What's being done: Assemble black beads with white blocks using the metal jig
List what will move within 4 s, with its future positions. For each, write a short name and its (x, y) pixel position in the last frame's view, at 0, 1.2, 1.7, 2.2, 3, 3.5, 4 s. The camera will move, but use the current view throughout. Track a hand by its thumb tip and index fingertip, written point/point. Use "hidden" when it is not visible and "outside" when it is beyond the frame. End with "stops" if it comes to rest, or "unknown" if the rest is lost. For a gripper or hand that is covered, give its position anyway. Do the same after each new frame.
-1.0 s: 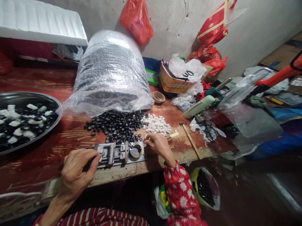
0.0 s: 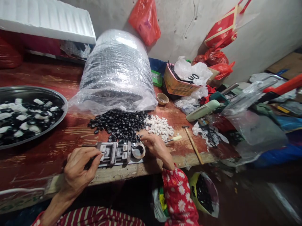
small white block: hidden hidden hidden (139, 147) (120, 145) (109, 144) (107, 145)
small black bead: (140, 137) (148, 135) (146, 141) (144, 150) hidden hidden hidden
right hand: (145, 142)/(140, 141) (148, 138)/(147, 136) unknown

